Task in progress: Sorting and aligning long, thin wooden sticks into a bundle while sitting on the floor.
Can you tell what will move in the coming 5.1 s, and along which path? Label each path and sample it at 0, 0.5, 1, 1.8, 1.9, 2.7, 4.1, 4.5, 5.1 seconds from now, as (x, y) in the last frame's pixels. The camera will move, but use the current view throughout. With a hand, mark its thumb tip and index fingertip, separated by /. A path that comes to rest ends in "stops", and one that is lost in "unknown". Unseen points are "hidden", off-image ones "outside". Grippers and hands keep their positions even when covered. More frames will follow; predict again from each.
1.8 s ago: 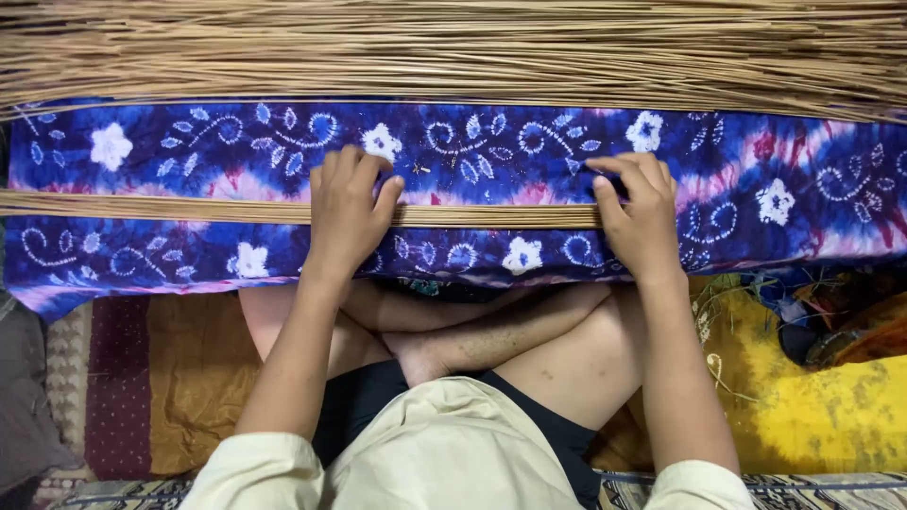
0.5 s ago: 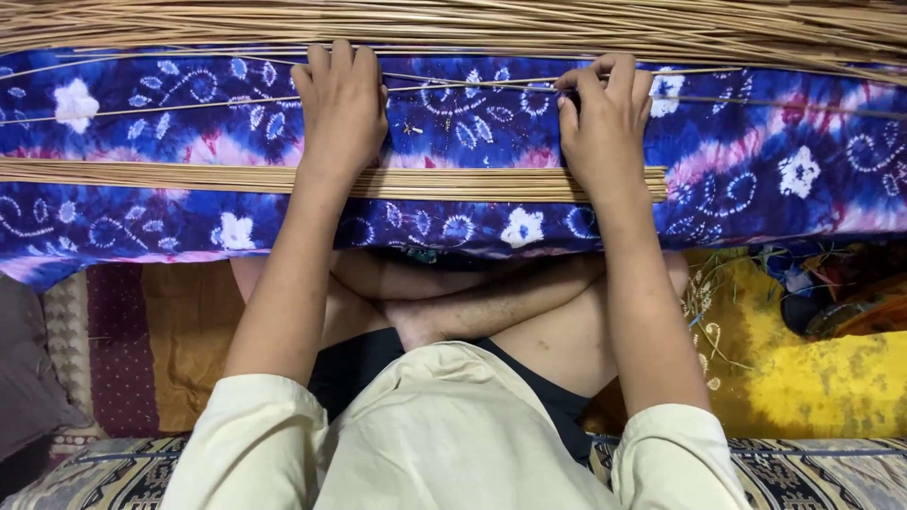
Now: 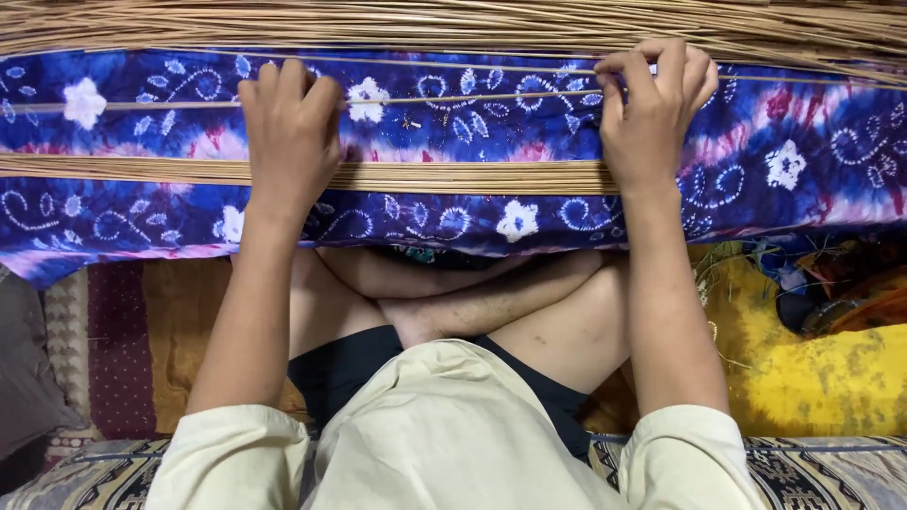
bundle of thin wooden sticks: (326, 176) (326, 176) (326, 176) (326, 176) (326, 176) (326, 176) (326, 176) (326, 176) (329, 156)
long thin wooden stick: (404, 101) (311, 174) (402, 211) (456, 250) (463, 258) (358, 245) (434, 250) (409, 241) hidden
left hand: (328, 97)/(332, 103) (305, 162)/(298, 172) (360, 214)/(340, 230) (399, 244)/(376, 253) (432, 256)/(413, 262) (364, 246)/(350, 257) (421, 251)/(406, 259) (396, 242)/(384, 248) (313, 170)/(305, 175)
right hand: (604, 71)/(603, 73) (552, 154)/(556, 150) (563, 224)/(571, 222) (503, 254)/(508, 257) (482, 261)/(487, 260) (533, 248)/(538, 251) (492, 251)/(495, 250) (495, 241)/(499, 242) (562, 170)/(557, 169)

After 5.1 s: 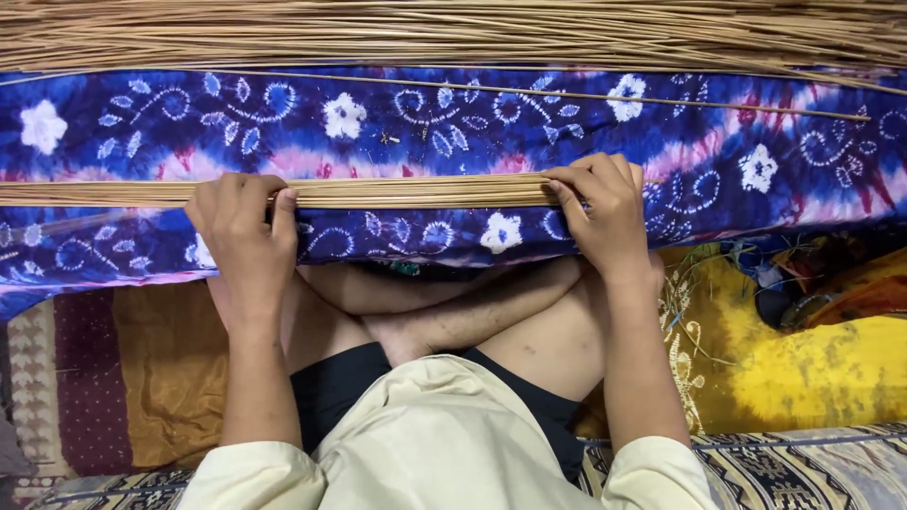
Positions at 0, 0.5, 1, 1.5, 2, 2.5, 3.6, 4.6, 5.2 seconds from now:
bundle of thin wooden sticks: (309, 194) (311, 191) (299, 198) (289, 208) (283, 210) (289, 212) (300, 204) (311, 205) (306, 208)
left hand: (295, 187)/(286, 192) (303, 180)/(288, 179) (314, 183)/(292, 176) (316, 186)/(293, 180) (317, 184)/(292, 180) (316, 203)/(292, 206) (339, 200)/(296, 189) (362, 203)/(330, 184) (360, 200)/(324, 197)
right hand: (549, 178)/(544, 177) (537, 178)/(530, 172) (573, 205)/(574, 177) (578, 219)/(585, 194) (576, 203)/(587, 188) (589, 186)/(590, 170) (698, 141)/(626, 123) (675, 135)/(631, 132) (654, 143)/(611, 152)

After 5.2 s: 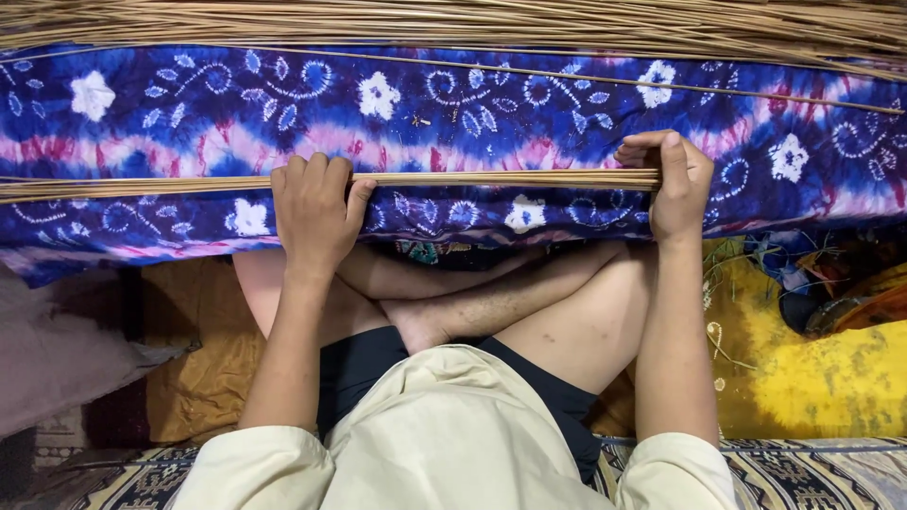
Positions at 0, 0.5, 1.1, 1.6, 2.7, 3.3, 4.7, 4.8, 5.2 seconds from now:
long thin wooden stick: (550, 74) (550, 74) (550, 74) (550, 74) (550, 74) (550, 74) (542, 99) (538, 110) (420, 160)
left hand: (382, 181)/(347, 178) (384, 186)/(350, 175) (382, 184)/(344, 176) (375, 182)/(339, 174) (381, 188)/(347, 179) (387, 180)/(357, 169) (368, 101)/(351, 100) (385, 113)/(372, 84) (283, 148)/(273, 160)
right hand: (677, 133)/(633, 142) (718, 139)/(646, 137) (686, 137)/(631, 137) (630, 144)/(624, 139) (576, 199)/(598, 177) (592, 191)/(593, 161) (640, 111)/(634, 107) (653, 117)/(636, 116) (631, 170)/(630, 167)

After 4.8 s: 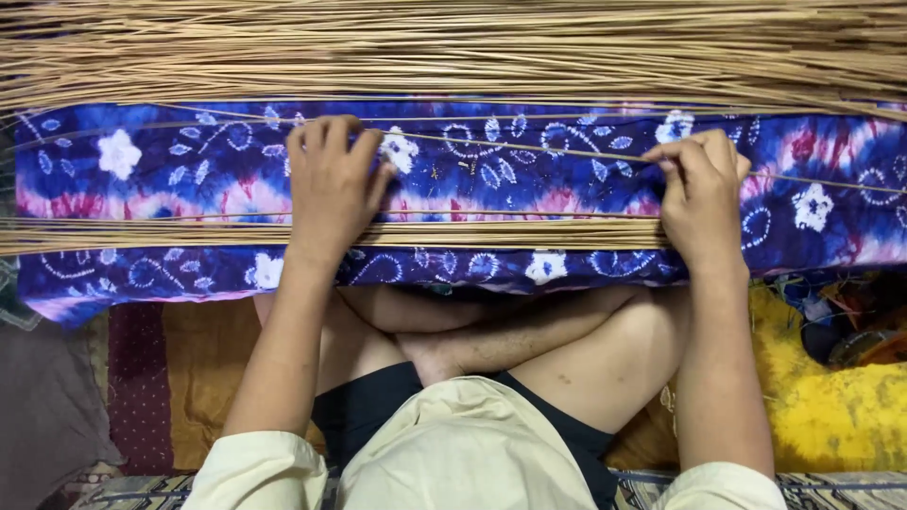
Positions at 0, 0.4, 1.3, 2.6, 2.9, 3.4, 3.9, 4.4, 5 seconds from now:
bundle of thin wooden sticks: (354, 235) (354, 235) (354, 235) (354, 235) (354, 235) (354, 235) (354, 235) (354, 235) (328, 245)
long thin wooden stick: (546, 150) (428, 214) (319, 299) (369, 261) (334, 290) (406, 287) (465, 286) (395, 263) (321, 249)
left hand: (391, 162)/(379, 135) (291, 205)/(281, 218) (421, 284)/(401, 302) (354, 267)/(336, 278) (438, 274)/(417, 288) (420, 284)/(402, 299) (416, 289)/(405, 299) (372, 266)/(361, 272) (345, 243)/(333, 246)
right hand: (664, 161)/(646, 160) (642, 218)/(641, 213) (491, 280)/(507, 282) (529, 261)/(530, 256) (476, 273)/(479, 271) (519, 277)/(524, 280) (574, 272)/(572, 273) (557, 256)/(561, 260) (570, 232)/(567, 231)

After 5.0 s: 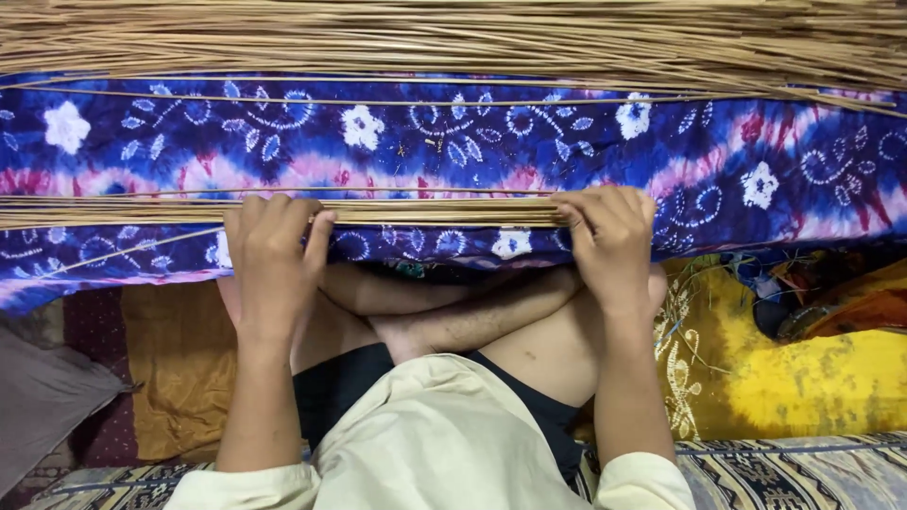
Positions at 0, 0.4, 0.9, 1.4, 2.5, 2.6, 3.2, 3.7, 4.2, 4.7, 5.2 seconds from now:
bundle of thin wooden sticks: (319, 213) (325, 214) (335, 211) (327, 209) (331, 215) (330, 215) (332, 207) (327, 222) (329, 220) (329, 212) (344, 212)
left hand: (336, 213)/(324, 216) (325, 196)/(316, 195) (360, 220)/(327, 178) (357, 214)/(323, 168) (362, 203)/(333, 169) (363, 204)/(333, 170) (379, 229)/(340, 182) (308, 195)/(292, 222) (328, 191)/(307, 224) (367, 222)/(337, 206) (354, 218)/(338, 210)
right hand: (561, 203)/(558, 202) (584, 199)/(578, 194) (656, 222)/(663, 177) (594, 232)/(612, 180) (593, 245)/(602, 222) (593, 241)/(603, 221) (610, 214)/(614, 196) (750, 187)/(725, 143) (762, 177)/(693, 136) (724, 170)/(670, 136) (728, 174)/(673, 135)

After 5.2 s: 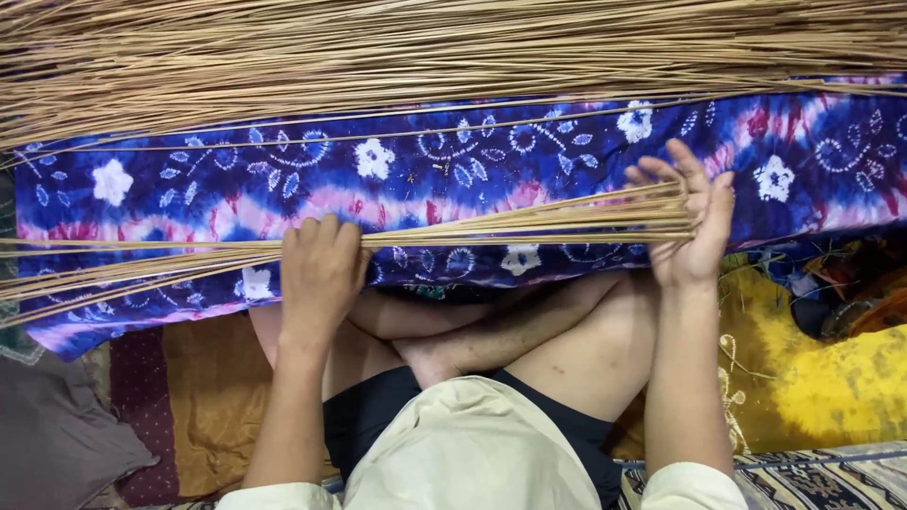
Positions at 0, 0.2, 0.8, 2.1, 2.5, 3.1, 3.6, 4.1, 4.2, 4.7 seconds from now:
bundle of thin wooden sticks: (354, 242) (355, 239) (484, 249) (571, 289) (575, 299) (568, 297) (570, 309) (583, 307) (585, 310) (573, 318)
left hand: (367, 246)/(351, 239) (361, 243)/(346, 236) (354, 224)/(327, 248) (375, 229)/(350, 258) (399, 231)/(373, 260) (376, 232)/(355, 263) (402, 239)/(367, 258) stops
right hand: (730, 178)/(672, 142) (772, 199)/(735, 146) (791, 239)/(763, 277) (574, 276)/(521, 285) (542, 281)/(498, 281) (549, 288)/(510, 282) (538, 293)/(496, 286) (559, 297)/(518, 284) (564, 294)/(514, 284) (530, 296)/(490, 291)

